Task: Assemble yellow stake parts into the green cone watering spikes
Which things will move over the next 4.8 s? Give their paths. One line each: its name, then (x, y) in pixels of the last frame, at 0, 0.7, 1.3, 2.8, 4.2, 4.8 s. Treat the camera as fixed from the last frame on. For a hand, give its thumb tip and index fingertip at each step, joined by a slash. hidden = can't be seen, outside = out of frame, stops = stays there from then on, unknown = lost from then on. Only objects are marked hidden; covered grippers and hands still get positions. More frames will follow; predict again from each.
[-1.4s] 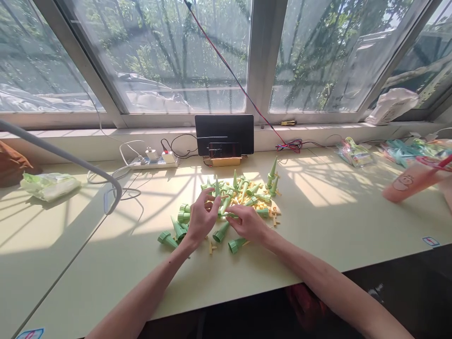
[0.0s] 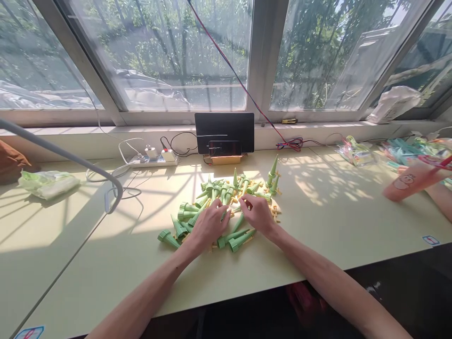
small yellow stake part: hidden hidden (241, 194) (232, 205) stops
left hand: (230, 210)/(229, 213) (235, 214)/(233, 221) (237, 216)/(231, 226) (233, 212)/(233, 215) (231, 215)/(233, 219) (228, 209)/(229, 211)
right hand: (242, 201)/(241, 207) (247, 193)/(244, 195) (242, 195)/(243, 201) (232, 207)/(232, 209) (233, 206)/(234, 210) (236, 205)/(235, 207)

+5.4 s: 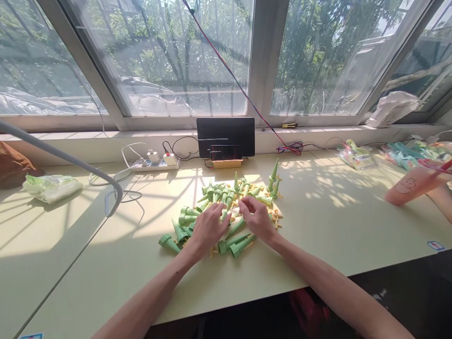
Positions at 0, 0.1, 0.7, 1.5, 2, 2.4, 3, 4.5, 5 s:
green cone watering spike: (225, 216) (225, 215) (227, 216) (224, 197) (224, 197) (223, 197) (223, 202) stops
left hand: (229, 214)/(227, 211) (230, 215)/(227, 213) (232, 219)/(233, 206) (227, 210)/(233, 200) (228, 210)/(232, 200) (229, 209)/(232, 199) (230, 210)/(225, 190) (232, 211)/(225, 194) (232, 210)/(225, 196)

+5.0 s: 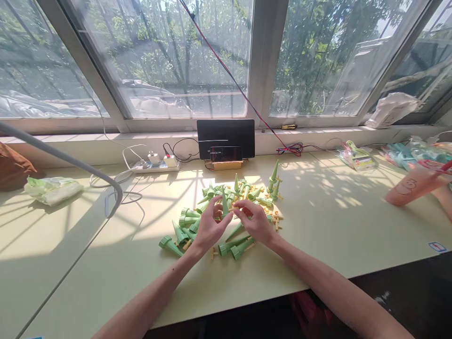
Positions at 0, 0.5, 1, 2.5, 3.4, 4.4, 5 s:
right hand: (235, 210)/(233, 209) (235, 210)/(234, 212) (237, 207)/(245, 220) (235, 210)/(234, 211) (237, 208)/(236, 214) (237, 207)/(243, 220) (235, 210)/(238, 217)

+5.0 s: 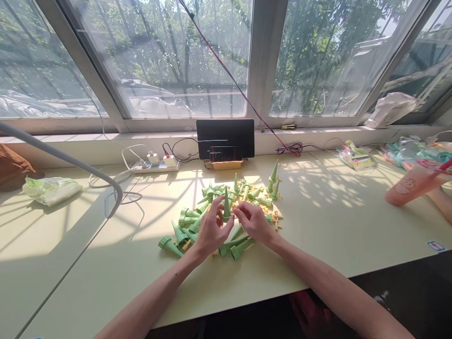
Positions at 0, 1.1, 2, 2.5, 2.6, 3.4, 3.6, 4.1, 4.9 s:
left hand: (233, 216)/(227, 199) (233, 215)/(227, 198) (234, 220)/(230, 201) (232, 211)/(225, 196) (232, 211)/(225, 196) (232, 212)/(231, 209) stops
right hand: (235, 210)/(238, 217) (235, 210)/(236, 215) (237, 208)/(248, 222) (236, 209)/(234, 207) (236, 209)/(234, 207) (236, 211)/(237, 213) (236, 211)/(238, 214) (238, 210)/(240, 217) (235, 210)/(234, 207)

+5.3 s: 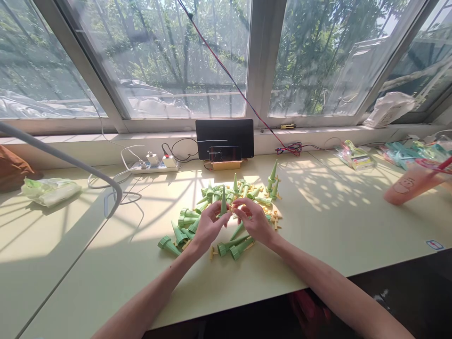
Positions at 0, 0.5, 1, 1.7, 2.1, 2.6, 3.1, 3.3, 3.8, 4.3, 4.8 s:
green cone watering spike: (223, 202) (224, 202) (226, 204) (227, 207) (228, 209) (228, 208) (233, 214) (247, 206) (252, 174) (250, 175) (250, 178)
left hand: (234, 212)/(232, 211) (235, 212)/(233, 212) (234, 212)/(235, 210) (233, 213)/(235, 211) (233, 213)/(237, 210) (232, 211)/(236, 210) (239, 219)/(240, 211) (237, 215)/(236, 204) (239, 219)/(241, 221) (240, 222)/(243, 223) (240, 223)/(243, 224)
right hand: (235, 210)/(233, 207) (235, 211)/(233, 207) (236, 210)/(235, 208) (237, 210)/(236, 208) (237, 209)/(237, 208) (241, 206)/(241, 203) (242, 207)/(242, 209) (251, 198)/(250, 200) (253, 167)/(252, 171) (251, 168)/(249, 171) (251, 172)/(249, 175)

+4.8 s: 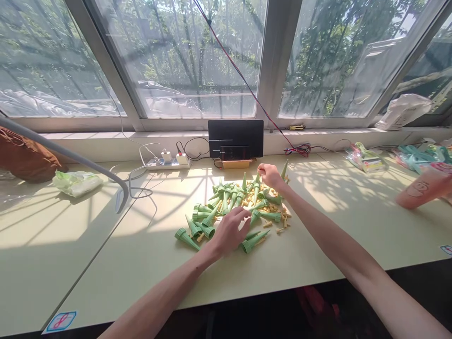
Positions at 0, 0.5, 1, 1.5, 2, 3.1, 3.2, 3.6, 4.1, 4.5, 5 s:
green cone watering spike: (254, 218) (254, 218) (254, 218) (254, 218) (254, 218) (254, 213) (255, 209) (254, 202) (246, 200) (239, 198) (240, 197)
left hand: (249, 219)/(252, 221) (248, 219)/(252, 221) (243, 211)/(245, 209) (237, 209)/(239, 208) (238, 210)/(240, 208) (237, 208)/(237, 206) (236, 207)/(234, 206) (246, 210)/(244, 212) (244, 210)/(239, 220) (234, 203)/(233, 209) (235, 202)/(236, 206)
right hand: (259, 171)/(257, 174) (260, 171)/(260, 175) (254, 184)/(252, 186) (250, 206)/(248, 211) (252, 203)/(248, 203) (255, 219)/(250, 221) (254, 215)/(249, 216) (246, 211)/(245, 208) (241, 216)/(242, 214) (251, 202)/(250, 204) (249, 204)/(249, 209)

